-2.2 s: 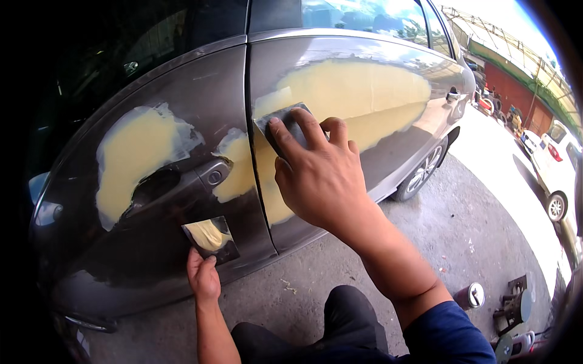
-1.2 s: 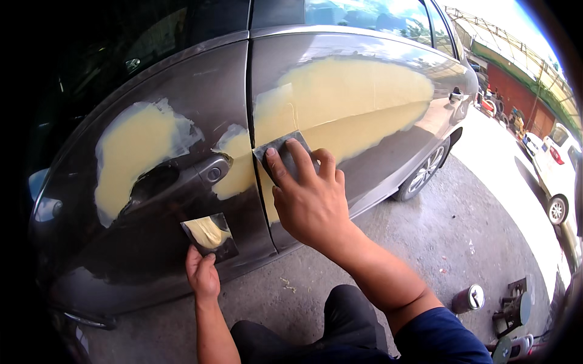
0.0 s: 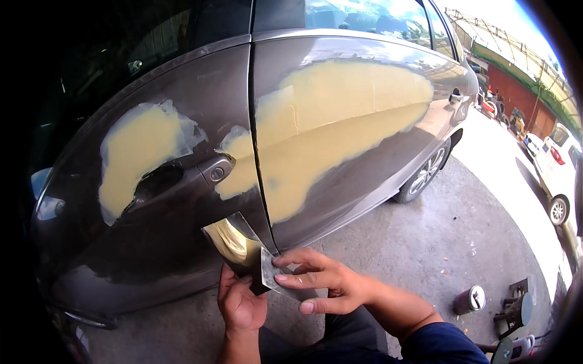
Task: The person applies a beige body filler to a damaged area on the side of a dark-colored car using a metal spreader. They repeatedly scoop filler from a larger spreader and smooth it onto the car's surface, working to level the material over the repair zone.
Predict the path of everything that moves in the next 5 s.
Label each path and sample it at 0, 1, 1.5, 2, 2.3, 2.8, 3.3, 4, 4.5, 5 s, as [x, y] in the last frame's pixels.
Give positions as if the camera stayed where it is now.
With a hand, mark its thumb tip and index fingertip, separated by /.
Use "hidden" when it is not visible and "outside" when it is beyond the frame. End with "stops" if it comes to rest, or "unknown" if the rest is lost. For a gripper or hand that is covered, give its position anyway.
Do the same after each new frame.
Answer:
metal filler spreader: [285, 278] [290, 146] [300, 242] [293, 101] [306, 151] [316, 241] [322, 247] [352, 166] [311, 83] [307, 80]
larger metal spreader with beige filler: [238, 250] [245, 272] [237, 261] [248, 264] [244, 263] [247, 243] [257, 239] [256, 250] [283, 279] [286, 277]
left hand: [246, 283]/[242, 247] [249, 297]/[241, 263] [240, 292]/[231, 253] [251, 292]/[242, 255] [247, 292]/[239, 255] [254, 276]/[241, 234] [268, 271]/[256, 234] [266, 291]/[258, 250] [285, 314]/[283, 278] [289, 311]/[285, 276]
right hand: [304, 312]/[277, 281] [301, 177]/[284, 159] [313, 266]/[295, 243] [301, 130]/[298, 95] [304, 181]/[302, 146] [324, 263]/[313, 239] [330, 270]/[321, 253] [348, 199]/[350, 165] [325, 97]/[317, 82] [322, 97]/[314, 85]

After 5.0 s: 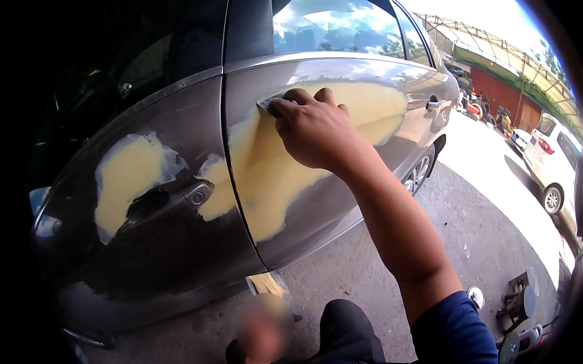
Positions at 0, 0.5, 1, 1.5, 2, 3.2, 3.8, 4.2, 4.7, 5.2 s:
metal filler spreader: [274, 106] [290, 161] [293, 122] [281, 158] [310, 102] [299, 244] [279, 120] [281, 181] [299, 108] [296, 203]
larger metal spreader with beige filler: [271, 294] [270, 295] [272, 296] [270, 295] [275, 295] [243, 269] [243, 282] [243, 284] [248, 282] [249, 269]
left hand: [276, 326]/[271, 293] [273, 326]/[269, 294] [274, 327]/[271, 295] [273, 325]/[268, 294] [277, 326]/[273, 295] [241, 297]/[243, 278] [251, 318]/[238, 274] [249, 318]/[238, 276] [254, 315]/[244, 274] [256, 305]/[246, 260]
right hand: [288, 122]/[281, 110] [289, 186]/[285, 158] [295, 143]/[293, 118] [281, 184]/[276, 155] [316, 121]/[312, 100] [310, 269]/[298, 249] [280, 143]/[278, 114] [280, 207]/[275, 178] [304, 126]/[302, 106] [297, 233]/[294, 200]

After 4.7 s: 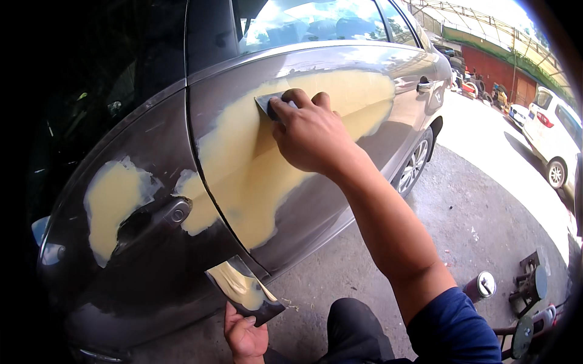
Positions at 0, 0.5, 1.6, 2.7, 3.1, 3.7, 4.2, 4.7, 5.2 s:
metal filler spreader: [275, 106] [280, 208] [304, 287] [304, 254] [277, 182] [264, 175] [264, 176] [265, 176] [266, 186]
larger metal spreader with beige filler: [243, 290] [242, 278] [278, 288] [239, 275] [183, 260] stops
left hand: [251, 323]/[239, 282] [250, 314]/[238, 269] [282, 305]/[276, 278] [239, 296]/[226, 273] [180, 278]/[172, 256] stops
right hand: [281, 125]/[278, 103] [285, 238]/[277, 205] [310, 282]/[301, 264] [310, 274]/[303, 257] [277, 210]/[272, 180] [266, 202]/[256, 173] [267, 205]/[258, 175] [269, 206]/[258, 176] [271, 215]/[260, 185]

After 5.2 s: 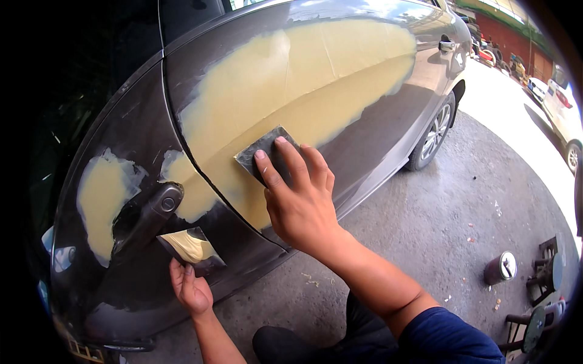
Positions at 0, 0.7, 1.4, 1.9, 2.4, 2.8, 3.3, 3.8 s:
metal filler spreader: [269, 158] [253, 158] [244, 157] [247, 158] [249, 160] [253, 164] [249, 158] [267, 276]
larger metal spreader with beige filler: [191, 251] [192, 250] [192, 250] [193, 250] [192, 251] [192, 251] [193, 251] [219, 262]
left hand: [187, 269]/[180, 246] [187, 268]/[181, 247] [188, 268]/[182, 246] [188, 268]/[182, 245] [189, 268]/[182, 246] [189, 269]/[181, 246] [189, 267]/[183, 245] [217, 283]/[206, 256]
right hand: [277, 192]/[260, 158] [264, 189]/[244, 155] [256, 189]/[236, 157] [259, 192]/[240, 158] [263, 194]/[240, 161] [264, 196]/[245, 164] [263, 192]/[240, 158] [289, 307]/[261, 281]

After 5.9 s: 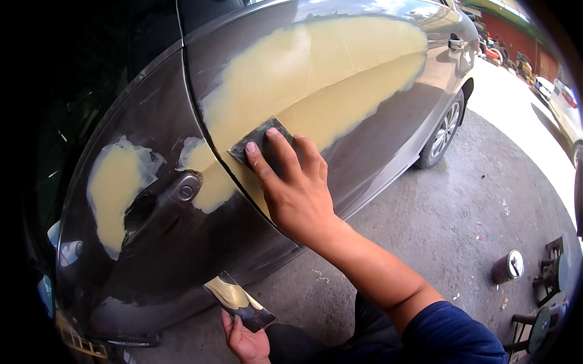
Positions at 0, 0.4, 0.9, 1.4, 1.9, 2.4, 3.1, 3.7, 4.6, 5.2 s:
metal filler spreader: [261, 147] [283, 150] [290, 148] [295, 139] [301, 275] [328, 279] [331, 268] [333, 242] [314, 33] [307, 38]
larger metal spreader with beige filler: [239, 302] [241, 299] [243, 298] [246, 297] [259, 267] [261, 253] [312, 284] [298, 259] [223, 240] [224, 242]
left hand: [237, 319]/[225, 296] [239, 316]/[228, 293] [241, 315]/[230, 291] [243, 313]/[231, 290] [255, 288]/[245, 258] [272, 285]/[253, 253] [299, 285]/[302, 265] [294, 276]/[288, 251] [214, 258]/[209, 239] [215, 258]/[211, 240]
right hand: [273, 182]/[254, 150] [293, 182]/[275, 150] [302, 179]/[281, 149] [303, 172]/[287, 137] [321, 297]/[297, 278] [339, 278]/[328, 262] [365, 277]/[337, 276] [345, 272]/[333, 252] [332, 46]/[322, 35] [324, 55]/[317, 42]

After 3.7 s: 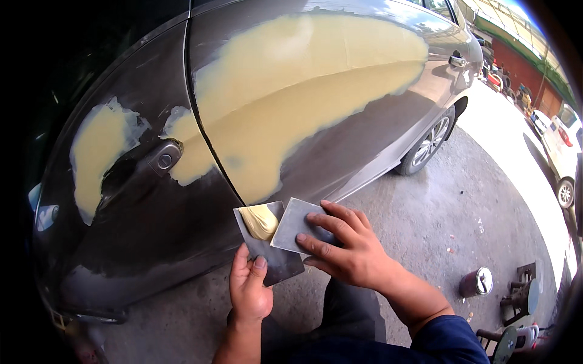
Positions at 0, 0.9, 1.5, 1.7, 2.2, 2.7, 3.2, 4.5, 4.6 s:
metal filler spreader: [303, 229] [318, 25] [309, 29] [299, 28] [318, 93] [329, 21] [337, 89] [340, 27] [329, 28]
larger metal spreader with beige filler: [267, 242] [195, 217] [196, 218] [197, 218] [196, 217] stops
left hand: [261, 258]/[258, 233] [185, 233]/[182, 214] stops
right hand: [312, 260]/[302, 238] [332, 40]/[325, 29] [323, 47]/[318, 34] [312, 44]/[310, 29] [318, 125]/[315, 90] [340, 36]/[336, 19] [336, 119]/[335, 88] [352, 44]/[348, 25] [340, 46]/[336, 29]

